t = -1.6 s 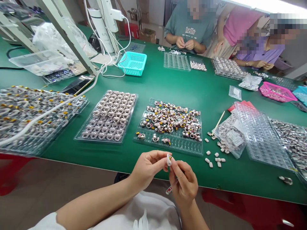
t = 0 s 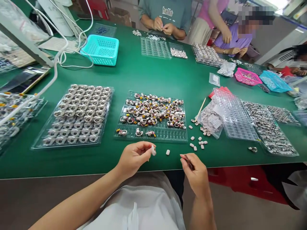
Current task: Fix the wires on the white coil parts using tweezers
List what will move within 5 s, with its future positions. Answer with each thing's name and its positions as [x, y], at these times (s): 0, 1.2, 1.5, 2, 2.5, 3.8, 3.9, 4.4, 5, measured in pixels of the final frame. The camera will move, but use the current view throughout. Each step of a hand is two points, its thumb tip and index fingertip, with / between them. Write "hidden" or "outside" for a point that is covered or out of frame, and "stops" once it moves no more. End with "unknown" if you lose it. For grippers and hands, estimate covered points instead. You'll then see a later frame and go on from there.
metal tweezers: [189, 163] [169, 148] [169, 155] [172, 161] [173, 163] [170, 159] [170, 159] [170, 152] [171, 154]
white C-shaped coil part: [153, 150] [150, 148] [154, 155] [152, 158] [152, 157] [155, 157] [155, 157] [154, 158] [158, 158]
small white cap: [168, 152] [164, 151] [161, 149] [160, 154] [161, 158] [158, 153] [158, 153] [157, 154] hidden
left hand: [155, 150]/[156, 149] [153, 147]/[156, 148] [156, 153]/[160, 152] [154, 155]/[158, 154] [156, 154]/[158, 155] [154, 155]/[159, 150] [153, 155]/[159, 150] [152, 156]/[160, 149] [153, 158]/[164, 148]
right hand: [184, 159]/[181, 157] [164, 153]/[162, 152] [164, 152]/[162, 149] [159, 157]/[163, 155] [161, 161]/[163, 158] [160, 158]/[161, 154] [159, 158]/[160, 154] [158, 156]/[157, 151] [160, 156]/[158, 151]

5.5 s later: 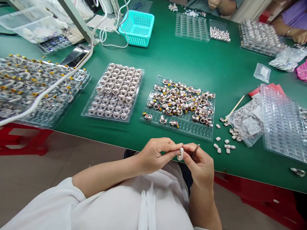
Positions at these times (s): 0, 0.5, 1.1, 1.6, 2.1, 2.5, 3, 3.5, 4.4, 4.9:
metal tweezers: [195, 153] [189, 155] [188, 160] [188, 161] [201, 163] [203, 169] [196, 166] [192, 172] [189, 162] [195, 165]
white C-shaped coil part: [180, 154] [177, 156] [174, 157] [178, 161] [187, 163] [184, 167] [177, 163] [176, 160] [179, 155] [178, 162]
left hand: [180, 152]/[187, 154] [181, 154]/[182, 150] [179, 154]/[178, 149] [182, 158]/[180, 147] [184, 175]/[193, 148] [182, 173]/[190, 153] [177, 167]/[185, 152] [175, 163]/[187, 147] [179, 163]/[176, 159] [178, 156]/[174, 157]
right hand: [182, 152]/[180, 148] [180, 156]/[179, 153] [178, 158]/[175, 153] [176, 160]/[174, 153] [182, 163]/[176, 161] [179, 164]/[174, 162] [174, 162]/[173, 156] [176, 159]/[176, 150] [179, 155]/[178, 148] [177, 160]/[177, 153]

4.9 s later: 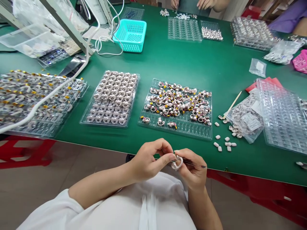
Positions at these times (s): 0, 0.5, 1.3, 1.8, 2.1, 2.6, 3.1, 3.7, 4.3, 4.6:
metal tweezers: [194, 165] [187, 165] [197, 182] [192, 183] [191, 182] [184, 164] [182, 170] [179, 180] [174, 169] [174, 170]
white C-shaped coil part: [177, 163] [175, 159] [181, 170] [177, 169] [176, 168] [174, 157] [174, 153] [173, 157] [168, 158] [167, 157]
left hand: [175, 157]/[172, 159] [180, 152]/[174, 158] [180, 176]/[189, 153] [178, 171]/[185, 155] [176, 170]/[184, 155] [174, 168]/[181, 147] [176, 151]/[171, 153] [176, 157]/[174, 158] [172, 158]/[174, 162] [172, 158]/[173, 160]
right hand: [177, 161]/[175, 154] [177, 159]/[175, 149] [177, 166]/[173, 160] [174, 165]/[171, 159] [174, 164]/[170, 158] [176, 157]/[172, 150] [176, 155]/[176, 145] [175, 158]/[173, 149] [170, 157]/[168, 151] [170, 159]/[168, 150]

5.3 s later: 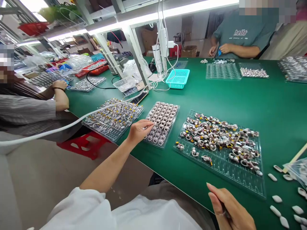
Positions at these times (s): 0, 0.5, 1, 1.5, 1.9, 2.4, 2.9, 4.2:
metal tweezers: [221, 206] [226, 199] [211, 163] [243, 199] [238, 198] [228, 211] [227, 205] [224, 193]
white coil part with yellow tab: [207, 160] [207, 160] [206, 158] [215, 186] [214, 187] [210, 190] [211, 191] [211, 188]
left hand: [152, 126]/[154, 125] [153, 127]/[156, 126] [185, 162]/[193, 160] [212, 195]/[217, 183] [210, 189]/[215, 186] [212, 190]/[212, 187] [211, 188]/[212, 184] [211, 187]/[213, 184]

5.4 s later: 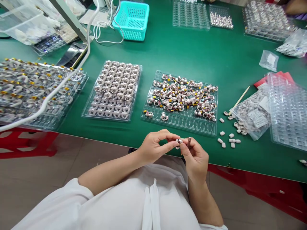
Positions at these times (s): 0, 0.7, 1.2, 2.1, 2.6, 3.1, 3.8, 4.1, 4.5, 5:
metal tweezers: [189, 144] [191, 150] [190, 149] [190, 151] [190, 154] [190, 158] [195, 157] [178, 161] [194, 154] [194, 151]
white coil part with yellow tab: [178, 143] [179, 143] [179, 143] [178, 145] [176, 153] [172, 156] [180, 153] [177, 156] [181, 142] [180, 143]
left hand: [177, 144]/[180, 140] [179, 145]/[182, 140] [178, 145]/[182, 141] [178, 147]/[181, 142] [177, 158]/[179, 146] [176, 162]/[176, 151] [180, 149]/[176, 151] [182, 158]/[181, 155] [185, 143]/[184, 139] [177, 143]/[187, 140]
right hand: [181, 144]/[179, 147] [181, 145]/[180, 143] [181, 146]/[180, 145] [180, 148]/[179, 146] [178, 154]/[176, 152] [175, 157]/[174, 157] [187, 152]/[181, 148] [183, 154]/[175, 151] [180, 148]/[185, 144] [186, 146]/[182, 142]

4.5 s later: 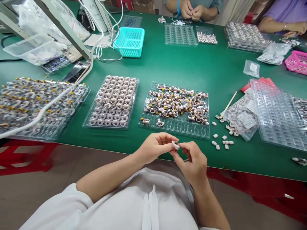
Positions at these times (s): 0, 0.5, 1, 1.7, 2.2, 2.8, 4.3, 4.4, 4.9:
metal tweezers: [188, 156] [188, 153] [194, 151] [189, 154] [190, 151] [185, 158] [188, 153] [189, 152] [186, 158]
white coil part with yellow tab: [176, 146] [175, 146] [174, 144] [175, 150] [175, 149] [174, 152] [174, 149] [174, 149] [173, 152]
left hand: [178, 146]/[178, 142] [172, 146]/[181, 143] [175, 145]/[178, 141] [173, 151]/[179, 145] [175, 149]/[179, 148] [180, 155]/[177, 150] [178, 151]/[176, 149] [178, 151]/[176, 149] [174, 155]/[175, 152]
right hand: [175, 151]/[179, 147] [180, 150]/[176, 146] [178, 147]/[178, 145] [181, 152]/[179, 154] [178, 151]/[177, 152] [178, 156]/[175, 151] [177, 152]/[175, 149] [177, 152]/[175, 149] [177, 156]/[175, 155]

